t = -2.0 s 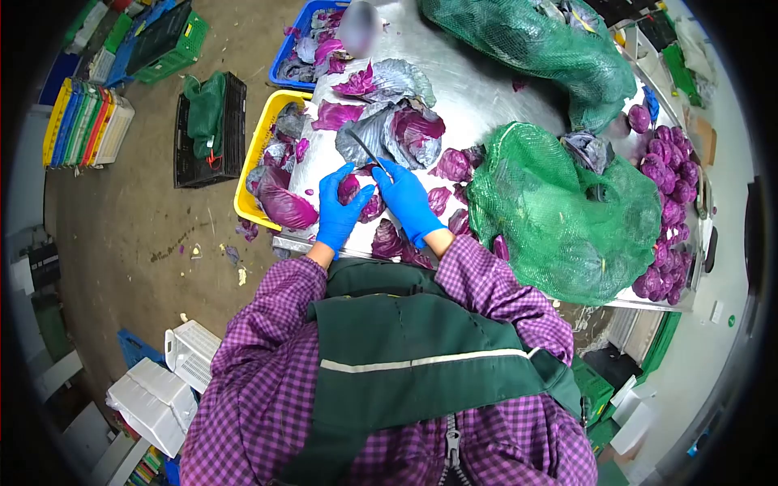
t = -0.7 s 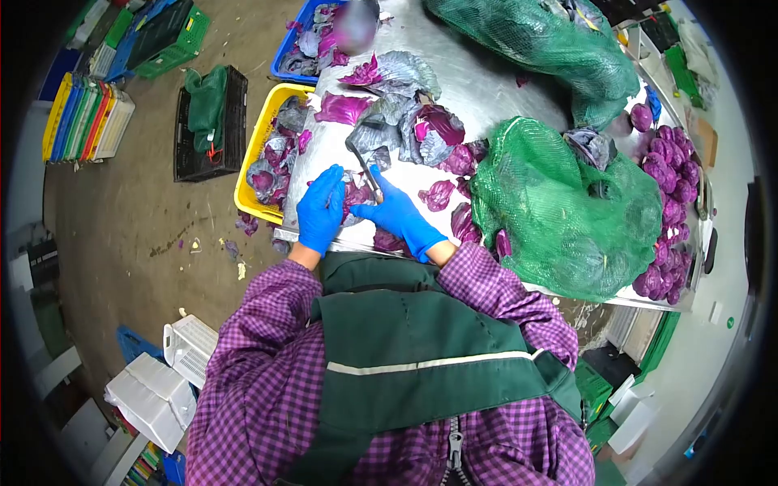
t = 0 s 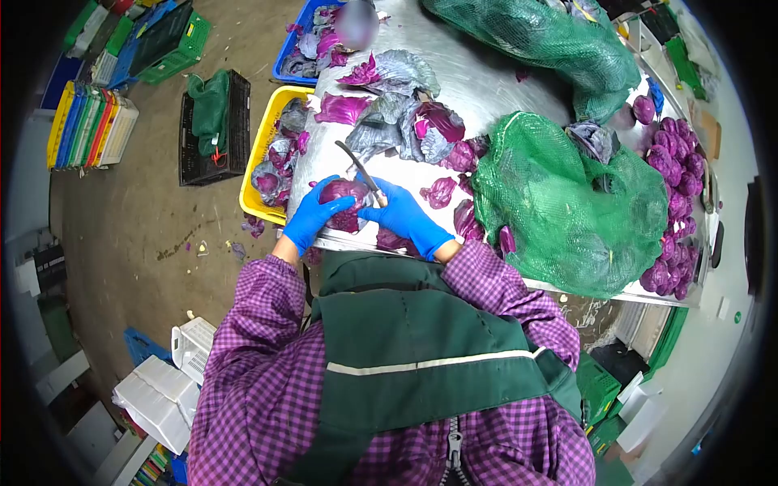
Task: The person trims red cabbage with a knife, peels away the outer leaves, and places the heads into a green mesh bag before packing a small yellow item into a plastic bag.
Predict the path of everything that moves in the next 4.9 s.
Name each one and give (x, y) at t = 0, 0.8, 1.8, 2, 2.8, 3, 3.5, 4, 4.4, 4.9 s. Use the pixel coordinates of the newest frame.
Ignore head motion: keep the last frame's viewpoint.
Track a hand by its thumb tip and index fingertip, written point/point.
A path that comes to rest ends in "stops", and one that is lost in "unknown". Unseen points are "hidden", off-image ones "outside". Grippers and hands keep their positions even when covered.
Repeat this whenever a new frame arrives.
curved knife: (363, 174) (403, 144) (375, 172) (364, 189) (370, 191) (385, 184) (445, 143) (415, 146) (405, 163) (421, 154)
red cabbage head: (345, 204) (333, 172) (357, 181) (361, 188) (366, 185) (368, 187) (371, 195) (373, 203) (360, 190) (353, 188)
left hand: (349, 198)/(342, 181) (298, 166)/(328, 154) (332, 167)/(367, 161) (338, 171)/(371, 173) (337, 171)/(374, 172) (336, 171)/(374, 172) (351, 189)/(363, 177) (349, 188)/(367, 185) (321, 173)/(359, 173) (334, 188)/(344, 175)
right hand: (358, 215)/(366, 177) (387, 183)/(406, 145) (379, 197)/(381, 155) (387, 205)/(385, 176) (390, 209)/(390, 161) (389, 200)/(386, 160) (434, 164)/(438, 151) (412, 178)/(414, 159) (397, 205)/(406, 155) (403, 190)/(401, 170)

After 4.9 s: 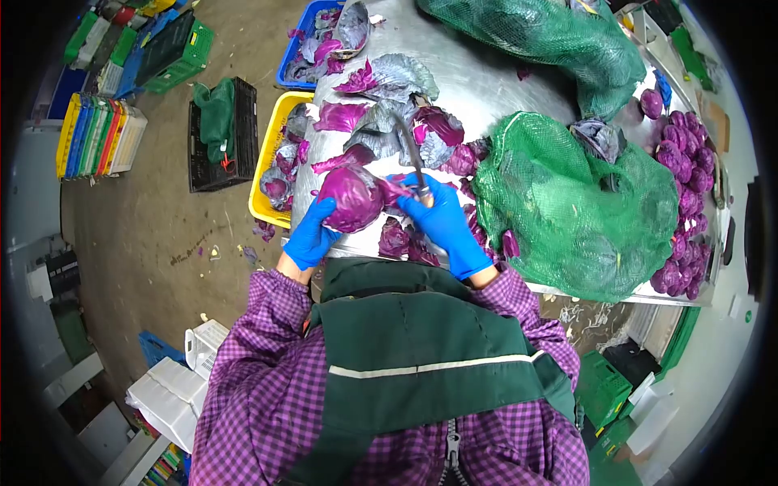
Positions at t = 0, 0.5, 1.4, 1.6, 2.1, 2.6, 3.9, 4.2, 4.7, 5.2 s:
curved knife: (416, 163) (405, 196) (416, 164) (418, 157) (461, 138) (452, 158) (500, 227) (577, 197) (678, 268) (700, 275)
red cabbage head: (350, 198) (358, 210) (370, 184) (374, 188) (364, 183) (364, 177) (459, 194) (521, 180) (683, 244) (670, 275)
left hand: (330, 200)/(342, 184) (336, 208)/(354, 189) (360, 207)/(358, 155) (388, 218)/(366, 150) (379, 214)/(356, 147) (341, 188)/(355, 151) (462, 206)/(465, 171) (461, 180)/(467, 171) (535, 187)/(537, 180) (563, 199)/(562, 181)
right hand: (398, 200)/(396, 179) (389, 222)/(393, 180) (407, 189)/(402, 194) (393, 193)/(404, 181) (435, 160)/(440, 166) (428, 184)/(458, 159) (509, 208)/(497, 228) (579, 208)/(558, 230) (693, 273)/(688, 258) (702, 265)/(700, 261)

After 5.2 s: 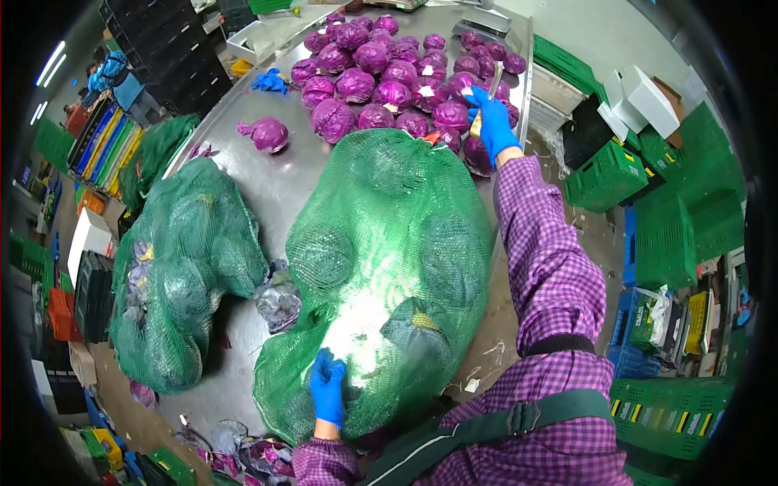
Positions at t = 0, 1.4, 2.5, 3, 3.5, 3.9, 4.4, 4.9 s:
curved knife: (490, 92) (455, 332) (552, 298) outside outside outside (319, 470) (282, 462)
red cabbage head with gray outer leaves: (417, 334) (418, 334) outside outside outside outside outside outside
light green mesh bag: (377, 279) (368, 300) stops
left hand: (338, 367)/(323, 352) (429, 361)/(408, 336) outside outside outside outside outside outside
right hand: (475, 90)/(470, 89) (446, 349)/(445, 335) (497, 330)/(502, 305) outside outside outside/(318, 485) (325, 474)/(322, 466) (299, 472)/(283, 459)

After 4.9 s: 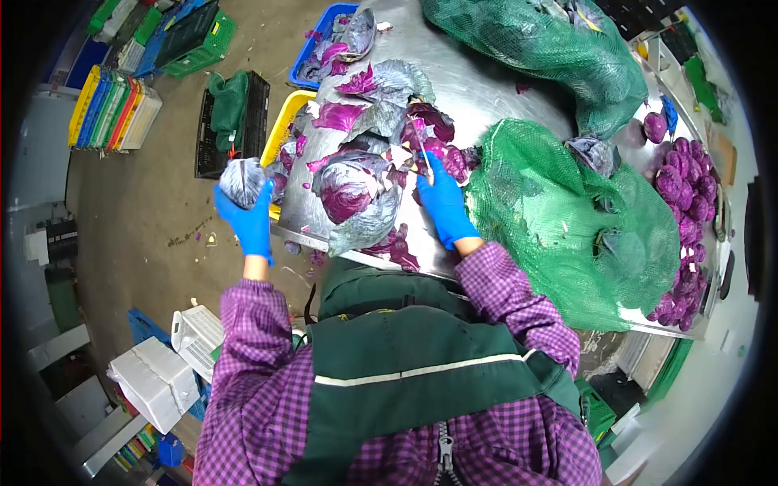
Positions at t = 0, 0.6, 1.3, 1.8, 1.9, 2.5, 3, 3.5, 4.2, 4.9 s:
curved knife: (424, 156) (384, 193) (393, 175) (347, 131) (314, 125) (309, 161) (386, 112) (328, 161) (320, 162) (332, 157)
red cabbage head with gray outer leaves: (351, 192) (357, 180) (345, 188) (293, 209) (279, 210) (299, 170) (309, 175) (322, 170) (323, 178) (325, 178)
pile of loose cabbage leaves: (399, 134) (399, 134) (399, 134) (344, 115) (309, 109) (272, 137) stops
large purple cabbage leaf: hidden hidden hidden hidden hidden hidden (331, 125) (286, 98) stops
left hand: (266, 183)/(234, 173) (371, 186)/(342, 148) (351, 196)/(326, 162) (266, 205)/(276, 189) (248, 212)/(261, 192) (296, 175)/(277, 160) (290, 183)/(282, 154) (322, 170)/(315, 141) (323, 183)/(316, 146) (325, 189)/(323, 147)
right hand: (417, 179)/(427, 157) (391, 210)/(395, 201) (398, 191)/(403, 180) (354, 167)/(360, 115) (324, 159)/(324, 109) (310, 175)/(312, 142) (376, 127)/(381, 124) (336, 175)/(334, 138) (329, 167)/(322, 139) (338, 166)/(329, 133)

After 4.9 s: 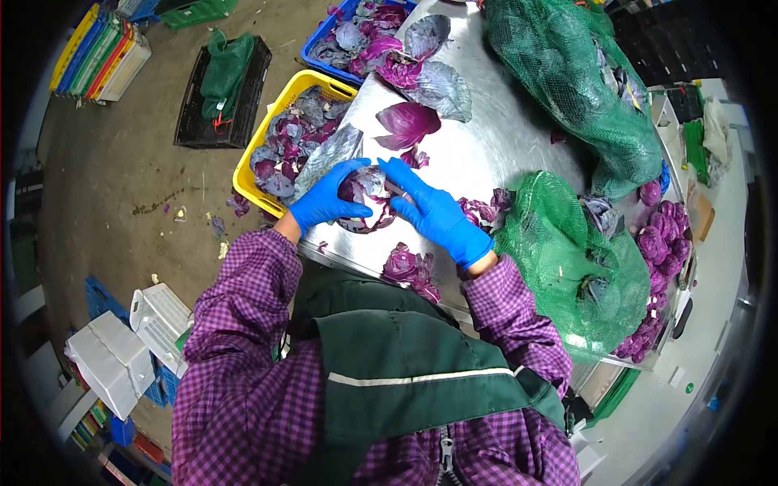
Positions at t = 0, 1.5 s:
left hand: (370, 216)/(370, 163) (378, 204)/(345, 164)

